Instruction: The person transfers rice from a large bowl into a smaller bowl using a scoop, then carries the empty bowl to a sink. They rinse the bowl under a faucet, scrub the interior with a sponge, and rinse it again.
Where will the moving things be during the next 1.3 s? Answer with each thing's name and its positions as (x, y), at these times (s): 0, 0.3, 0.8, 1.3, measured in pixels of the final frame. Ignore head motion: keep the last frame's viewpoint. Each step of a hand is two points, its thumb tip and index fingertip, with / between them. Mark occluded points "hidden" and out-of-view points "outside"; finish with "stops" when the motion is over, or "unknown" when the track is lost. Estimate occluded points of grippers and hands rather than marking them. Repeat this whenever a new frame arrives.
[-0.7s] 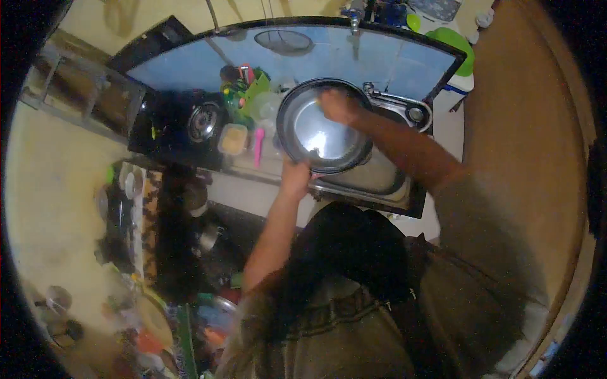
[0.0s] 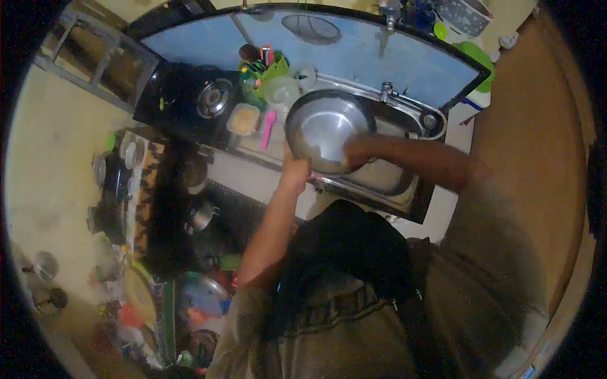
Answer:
large metal bowl: (330, 132) (338, 124) (344, 133) (330, 140)
yellow-green sponge: (345, 157) (336, 149) (325, 140) (280, 87)
right hand: (341, 154)/(348, 154) (350, 118)/(353, 116) (320, 126)/(321, 126) (274, 81)/(281, 77)

